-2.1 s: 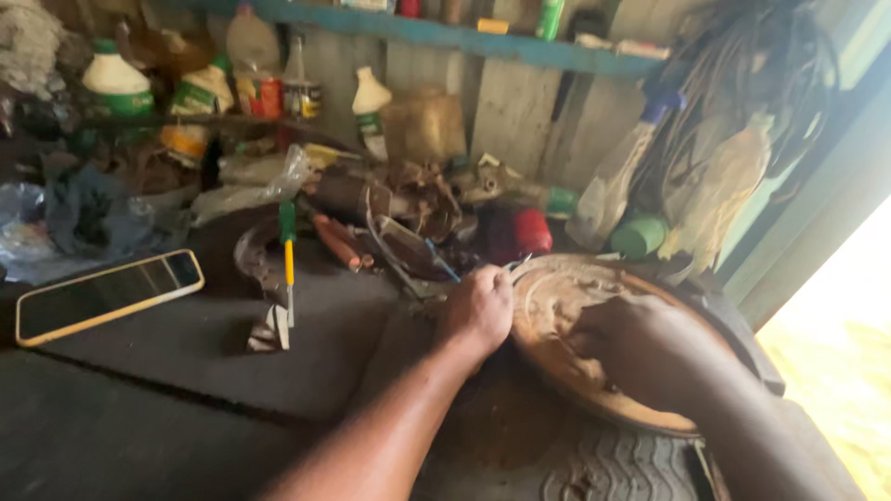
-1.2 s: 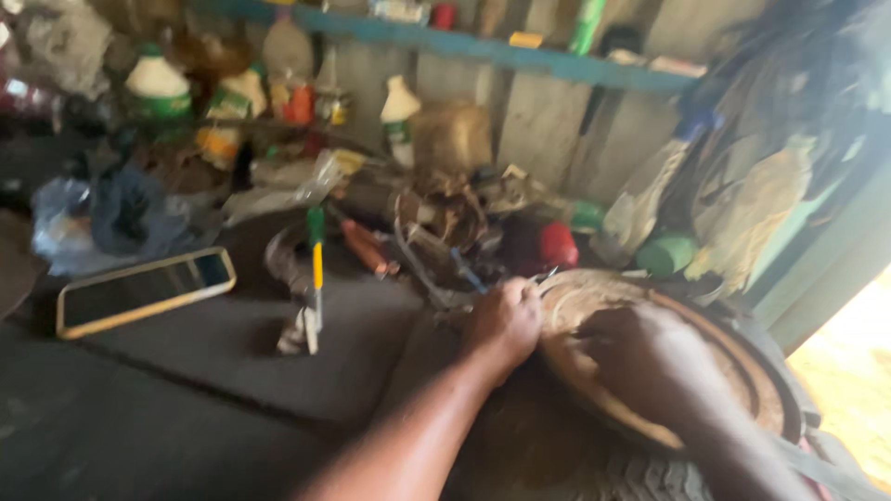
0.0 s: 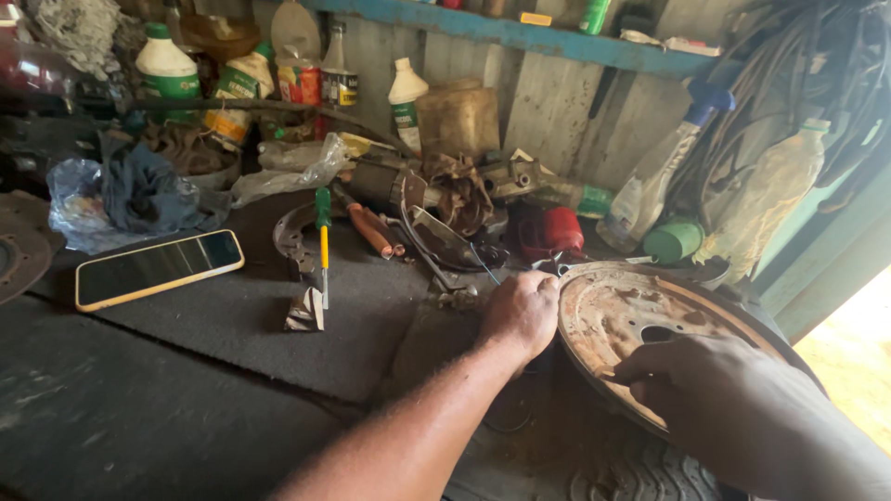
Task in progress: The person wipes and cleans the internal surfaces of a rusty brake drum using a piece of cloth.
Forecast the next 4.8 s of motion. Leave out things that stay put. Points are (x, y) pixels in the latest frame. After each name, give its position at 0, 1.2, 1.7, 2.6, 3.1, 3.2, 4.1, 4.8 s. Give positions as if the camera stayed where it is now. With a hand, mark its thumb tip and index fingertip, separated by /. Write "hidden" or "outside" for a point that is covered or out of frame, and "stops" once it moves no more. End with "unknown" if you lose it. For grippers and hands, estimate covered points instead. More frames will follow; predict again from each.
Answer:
long flat metal blade: hidden hidden (860, 459) (870, 453) outside (867, 453) hidden hidden
left hand: (552, 278)/(555, 290) (549, 280)/(558, 277) (551, 286)/(557, 286) (556, 284)/(559, 285) (551, 285)/(555, 285) (553, 283)/(557, 282) (555, 282)/(559, 287) (546, 277)/(548, 271)
right hand: (645, 389)/(627, 374) (646, 391)/(622, 379) (632, 397)/(621, 385) (636, 378)/(616, 363) (636, 370)/(621, 362) (633, 372)/(623, 363) (669, 405)/(658, 391) (661, 378)/(637, 346)

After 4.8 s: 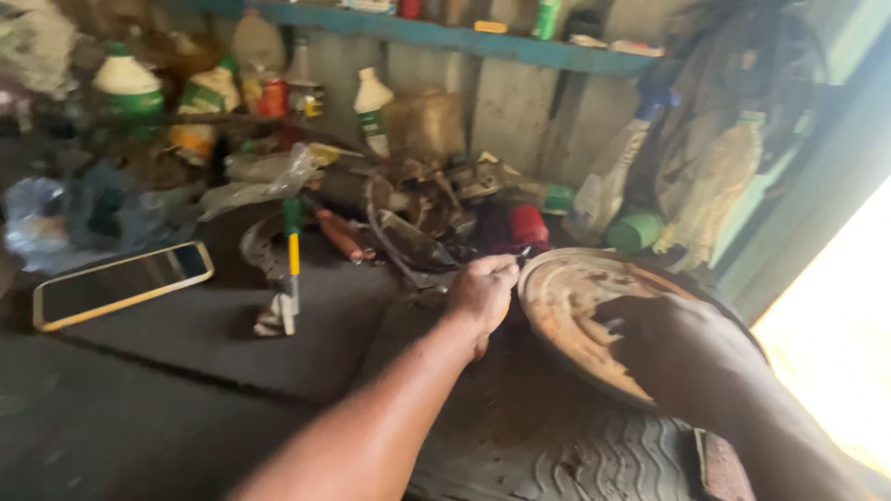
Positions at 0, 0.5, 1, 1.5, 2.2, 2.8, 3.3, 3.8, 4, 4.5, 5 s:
long flat metal blade: hidden (782, 418) (757, 387) (765, 390) (759, 383) (745, 398) (763, 411) (800, 410) (795, 405) (782, 395) (770, 384)
left hand: (513, 267)/(515, 262) (515, 277)/(525, 273) (522, 272)/(532, 269) (515, 275)/(521, 268) (512, 268)/(524, 257) (523, 277)/(543, 268) (521, 282)/(529, 275) (522, 276)/(534, 267) (523, 276)/(539, 274) (519, 278)/(532, 273) (527, 275)/(541, 266)
right hand: (617, 349)/(596, 323) (590, 333)/(569, 309) (545, 327)/(549, 313) (546, 327)/(546, 309) (545, 320)/(544, 308) (541, 311)/(549, 303) (559, 332)/(557, 321) (582, 355)/(569, 343) (632, 363)/(606, 358) (592, 347)/(598, 341) (575, 327)/(579, 318)

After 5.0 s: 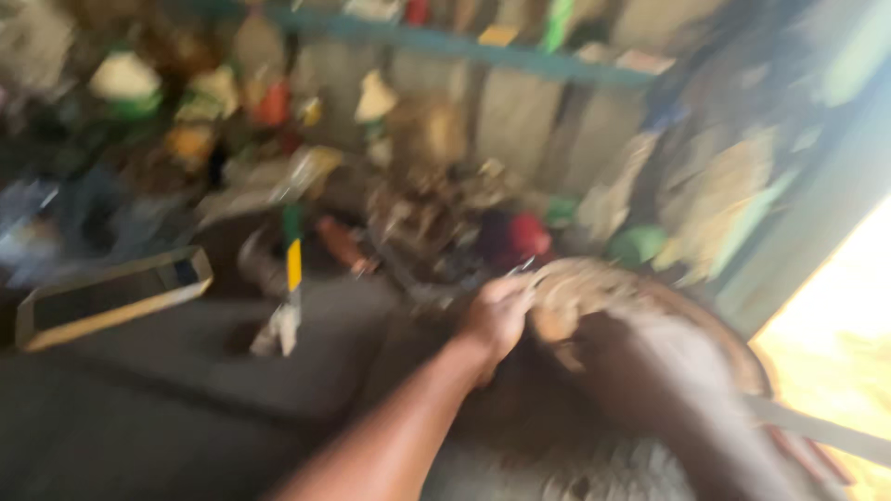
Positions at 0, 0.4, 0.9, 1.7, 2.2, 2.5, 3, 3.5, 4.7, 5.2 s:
rusty round brake drum plate: (649, 345) (651, 346) (656, 351) (645, 345) (645, 347) (647, 344) (642, 347) (639, 335) (635, 357) (638, 354)
long flat metal blade: (794, 420) (783, 428) (753, 362) (786, 369) (737, 401) (773, 387) hidden hidden hidden hidden
dirty brown cloth: (429, 206) (429, 206) (429, 206) (429, 206) (429, 206) (429, 206) (429, 206) (429, 206) (437, 208) (620, 284)
left hand: (533, 291)/(547, 282) (533, 289)/(544, 279) (528, 299)/(546, 292) (530, 293)/(550, 286) (523, 301)/(539, 298) (527, 297)/(545, 290) (523, 294)/(531, 291) (526, 298)/(529, 287) (429, 197)/(426, 187) (614, 287)/(613, 263)
right hand: (586, 350)/(590, 340) (602, 339)/(610, 342) (572, 325)/(576, 326) (564, 317)/(567, 313) (544, 338)/(549, 331) (566, 318)/(585, 338) (566, 387)/(561, 357) (602, 360)/(599, 335) (702, 351)/(689, 341) (704, 345)/(695, 335)

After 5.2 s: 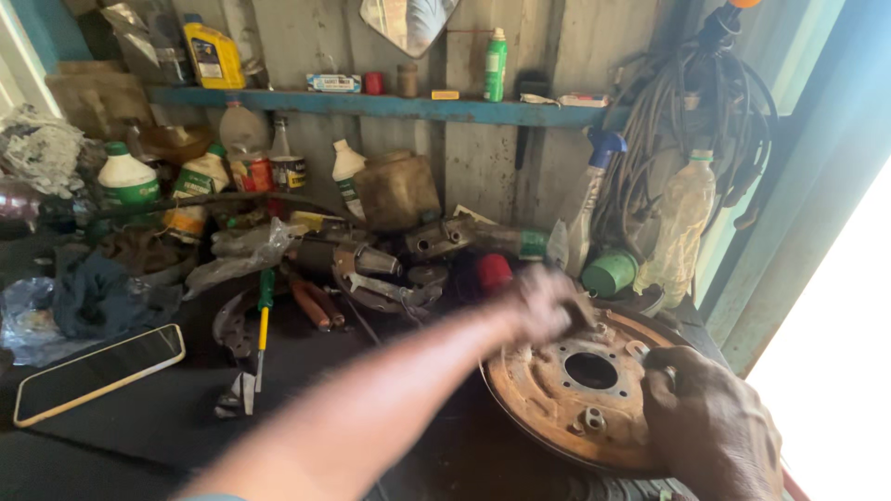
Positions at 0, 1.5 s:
dirty brown cloth: (579, 312) (512, 354)
left hand: (576, 314)/(575, 291) (488, 348)/(488, 341)

